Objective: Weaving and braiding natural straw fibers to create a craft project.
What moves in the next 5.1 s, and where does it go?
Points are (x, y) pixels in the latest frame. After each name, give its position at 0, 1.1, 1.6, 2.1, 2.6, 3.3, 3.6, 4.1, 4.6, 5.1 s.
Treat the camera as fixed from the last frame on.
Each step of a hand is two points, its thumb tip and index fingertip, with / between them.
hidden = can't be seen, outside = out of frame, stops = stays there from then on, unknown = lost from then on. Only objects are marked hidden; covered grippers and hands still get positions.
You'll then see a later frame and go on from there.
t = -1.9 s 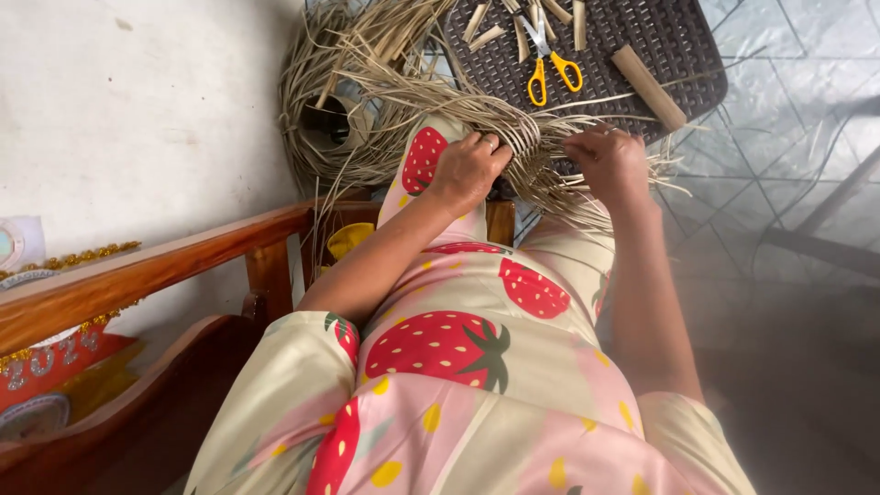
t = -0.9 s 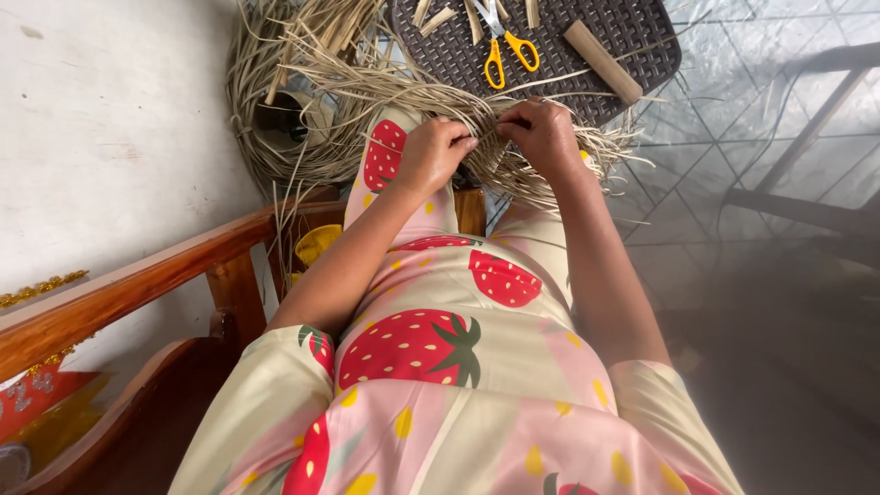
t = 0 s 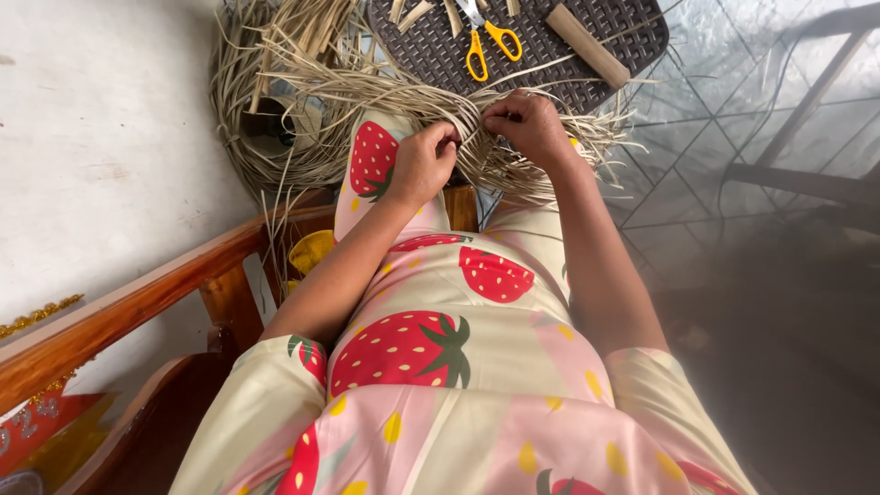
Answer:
left hand: (456, 149)/(458, 142) (455, 158)/(451, 159) (457, 159)/(457, 151) (455, 159)/(456, 153) (458, 158)/(456, 154) (462, 155)/(461, 148) (466, 156)/(466, 151) stops
right hand: (484, 129)/(485, 119) (584, 70)/(572, 57) (464, 144)/(468, 139) (450, 152)/(460, 141) (454, 180)/(464, 174) (473, 143)/(479, 138) (486, 167)/(497, 178) (479, 168)/(487, 175) (470, 169)/(472, 163) (468, 163)/(466, 165)

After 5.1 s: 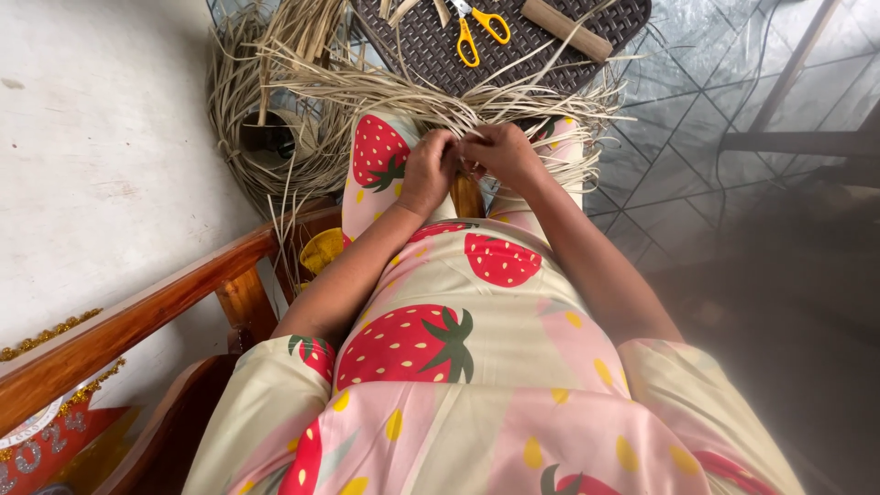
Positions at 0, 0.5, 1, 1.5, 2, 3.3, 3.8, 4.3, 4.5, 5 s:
right hand: (463, 151)/(461, 153) (481, 135)/(486, 127) (463, 131)/(462, 124) (470, 169)/(476, 157) (466, 145)/(479, 131) (452, 133)/(447, 121) (478, 119)/(493, 121) (455, 140)/(475, 133) (474, 163)/(482, 153) (481, 142)/(485, 118)

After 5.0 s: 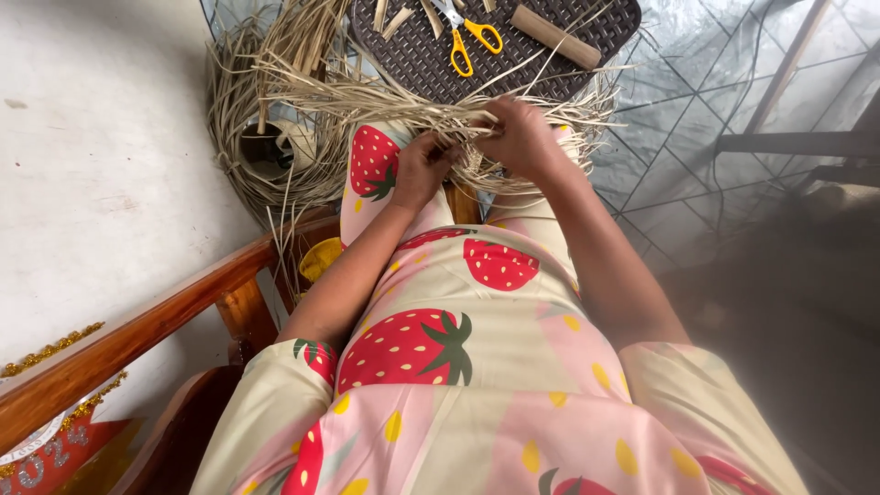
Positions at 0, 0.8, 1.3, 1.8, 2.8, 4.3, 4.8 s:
right hand: (476, 149)/(479, 126) (483, 132)/(491, 130) (463, 173)/(481, 162) (444, 145)/(452, 146) (484, 128)/(490, 121) (472, 158)/(486, 154) (451, 149)/(454, 144)

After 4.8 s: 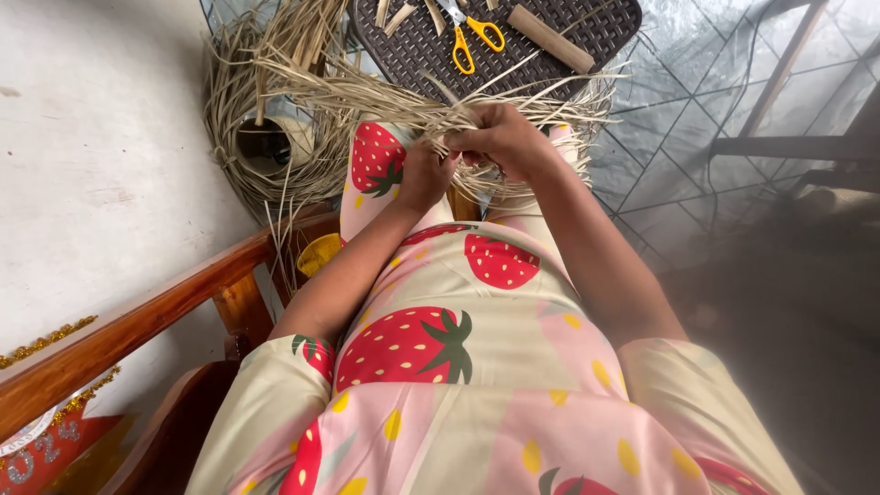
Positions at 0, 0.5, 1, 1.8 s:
right hand: (453, 146)/(456, 141) (467, 149)/(485, 140) (456, 143)/(466, 131) (464, 148)/(472, 122)

